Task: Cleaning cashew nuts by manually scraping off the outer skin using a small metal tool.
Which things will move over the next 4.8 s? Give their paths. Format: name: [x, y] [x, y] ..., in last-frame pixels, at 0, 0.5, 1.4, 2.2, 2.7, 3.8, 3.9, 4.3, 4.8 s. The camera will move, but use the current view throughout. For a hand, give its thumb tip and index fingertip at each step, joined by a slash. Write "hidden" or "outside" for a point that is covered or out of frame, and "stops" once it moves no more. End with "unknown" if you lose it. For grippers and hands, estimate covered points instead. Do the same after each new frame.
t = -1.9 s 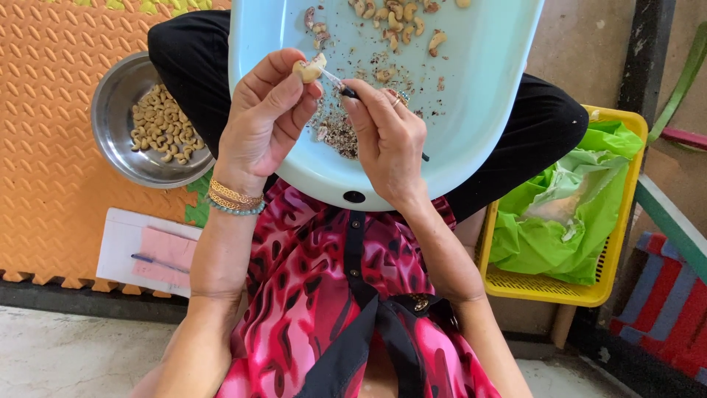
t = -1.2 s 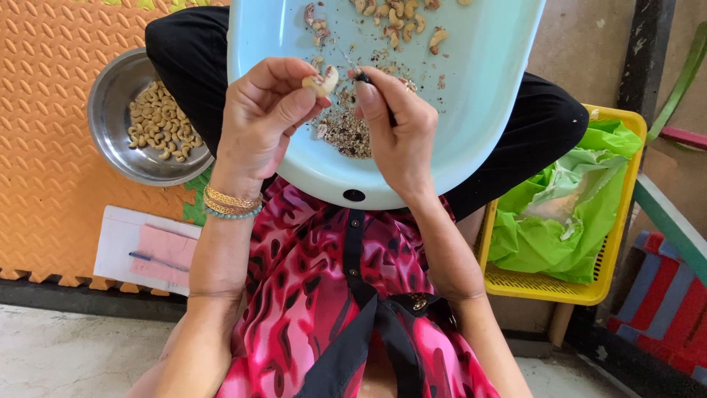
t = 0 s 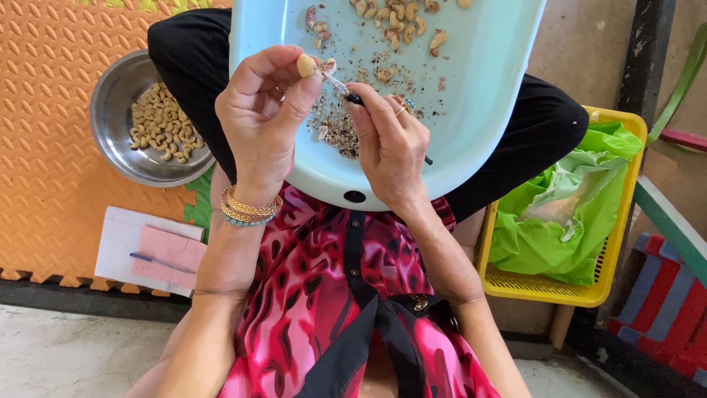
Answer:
cashew nut: [314, 66] [313, 69] [315, 66] [317, 77] [313, 70] [316, 76] [313, 72] [317, 74] [324, 84]
small black-handled scraping knife: [357, 99] [356, 99] [359, 100] [357, 90] [361, 99] [372, 87] [370, 90] [358, 100] [354, 106]
left hand: [318, 80]/[299, 53] [317, 81]/[300, 59] [319, 79]/[302, 55] [323, 88]/[311, 67] [317, 84]/[300, 54] [315, 87]/[306, 62] [313, 84]/[304, 54] [311, 82]/[306, 65] [316, 99]/[311, 80]
right hand: [355, 107]/[351, 88] [355, 103]/[354, 85] [357, 106]/[353, 90] [356, 98]/[358, 78] [360, 106]/[358, 87] [372, 94]/[371, 75] [369, 98]/[365, 78] [357, 109]/[351, 94] [356, 114]/[350, 99]

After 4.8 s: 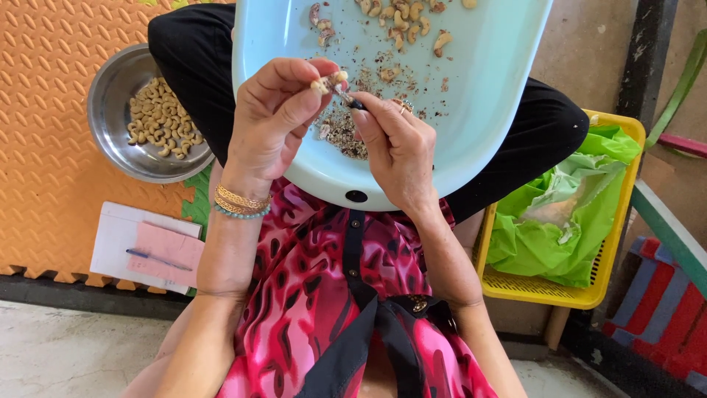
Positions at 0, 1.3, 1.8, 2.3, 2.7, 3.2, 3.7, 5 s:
cashew nut: [328, 83] [336, 105] [331, 96] stops
small black-handled scraping knife: [358, 105] [360, 115] stops
left hand: [320, 97]/[315, 79] [335, 129]/[346, 86] [328, 121]/[337, 82] [329, 120]/[338, 80] [325, 124]/[334, 89] [325, 124]/[332, 88] [327, 122]/[336, 84] [331, 119]/[331, 84]
right hand: [359, 113]/[353, 98] [356, 121]/[353, 105] [360, 126]/[355, 110] [357, 126]/[353, 111] stops

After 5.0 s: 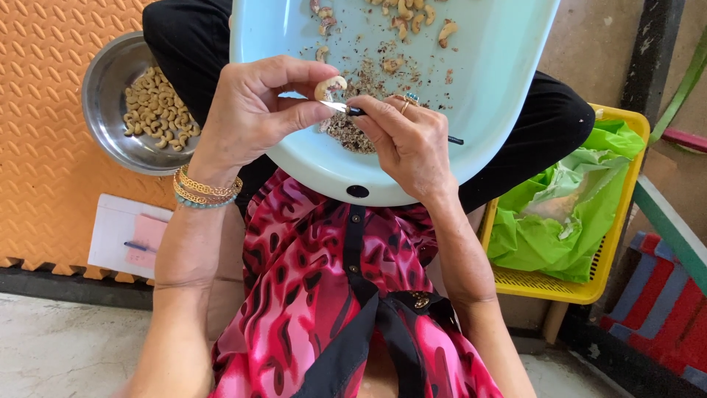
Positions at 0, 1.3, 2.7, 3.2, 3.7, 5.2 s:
cashew nut: [328, 88] [332, 91] [334, 79] [332, 77] [332, 76] [347, 97]
small black-handled scraping knife: [359, 112] [362, 111] [365, 98] [365, 87] [368, 85] [367, 81]
left hand: [333, 112]/[333, 76] [341, 116]/[335, 83] [335, 96]/[329, 70] [337, 93]/[329, 64] [330, 92]/[329, 60] [345, 106]/[341, 94]
right hand: [357, 116]/[352, 101] [361, 116]/[358, 101] [361, 100]/[367, 82] [362, 93]/[368, 74] [366, 93]/[365, 73] [362, 89]/[367, 68]

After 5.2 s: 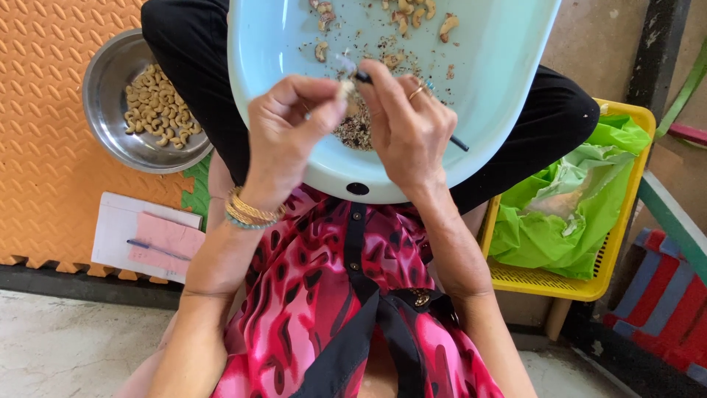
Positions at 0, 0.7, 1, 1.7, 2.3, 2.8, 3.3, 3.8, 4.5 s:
cashew nut: [347, 95] [330, 77] [330, 78] [331, 90] [340, 86] [344, 94] [343, 96] [338, 87] [338, 89]
small black-handled scraping knife: [367, 78] [359, 93] [358, 92] [380, 72] [378, 96] [374, 99] [384, 105] [367, 116] [366, 118]
left hand: [345, 105]/[341, 93] [328, 87]/[322, 68] [327, 88]/[321, 71] [327, 97]/[326, 77] [336, 98]/[334, 76] [332, 100]/[338, 80] [337, 110]/[347, 77] [324, 93]/[335, 67] [327, 95]/[343, 71]
right hand: [362, 87]/[367, 66] [358, 97]/[357, 80] [355, 93]/[356, 80] [377, 80]/[379, 57] [347, 99]/[356, 85] [356, 96]/[361, 80] [359, 108]/[370, 85] [363, 120]/[359, 102] [360, 123]/[355, 105]

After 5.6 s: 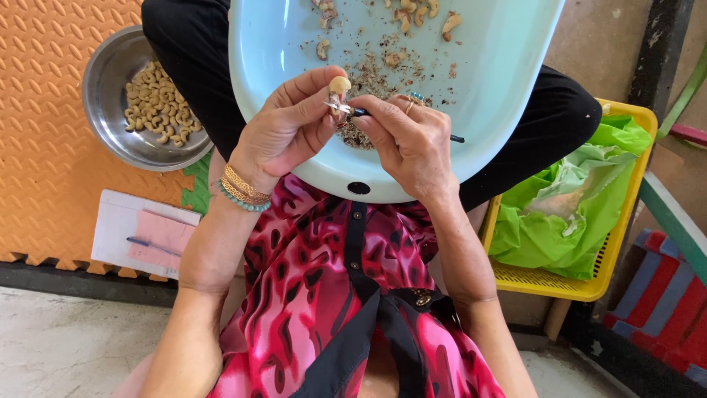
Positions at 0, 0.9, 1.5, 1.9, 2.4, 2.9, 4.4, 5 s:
small black-handled scraping knife: [362, 113] [373, 102] [370, 103] [370, 103] [366, 104] [382, 97] [375, 102] [392, 87]
left hand: [328, 97]/[341, 74] [340, 104]/[347, 77] [332, 90]/[339, 57] [344, 112]/[341, 56] [341, 119]/[342, 66] [341, 117]/[351, 65] [343, 116]/[351, 66] [342, 109]/[352, 61]
right hand: [357, 117]/[354, 102] [370, 107]/[366, 91] [368, 107]/[362, 94] [367, 110]/[363, 95] [362, 109]/[363, 92] [381, 102]/[376, 89] [372, 104]/[371, 91] [391, 95]/[391, 74]

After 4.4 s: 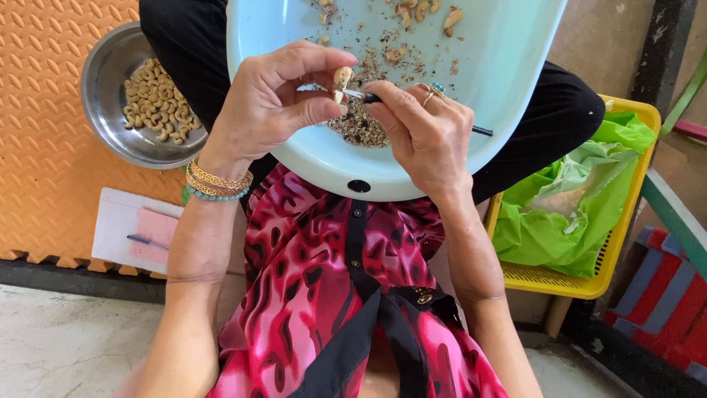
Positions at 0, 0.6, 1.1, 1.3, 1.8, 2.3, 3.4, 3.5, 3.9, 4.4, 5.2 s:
cashew nut: [341, 84] [341, 79] [343, 81] [343, 81] [345, 81] [347, 89] [351, 82] [352, 85] [350, 108] [356, 93] [342, 75]
small black-handled scraping knife: [376, 98] [393, 83] [383, 86] [378, 92] [377, 94] [381, 98] [389, 108] [392, 108] [390, 107] [404, 96] [375, 98]
left hand: [343, 112]/[352, 61] [342, 106]/[353, 57] [341, 108]/[354, 59] [342, 108]/[355, 59] [347, 108]/[352, 61] [349, 115]/[354, 69] [334, 76]/[348, 69] [334, 81]/[350, 72] [338, 115]/[347, 94] [352, 118]/[362, 78] [336, 96]/[344, 59]
right hand: [373, 101]/[372, 87] [392, 91]/[392, 69] [385, 91]/[379, 79] [376, 92]/[376, 81] [374, 95]/[381, 78] [378, 98]/[384, 83] [367, 97]/[367, 79] [370, 97]/[367, 81] [361, 103]/[364, 91] [374, 94]/[383, 72] [374, 102]/[370, 82]

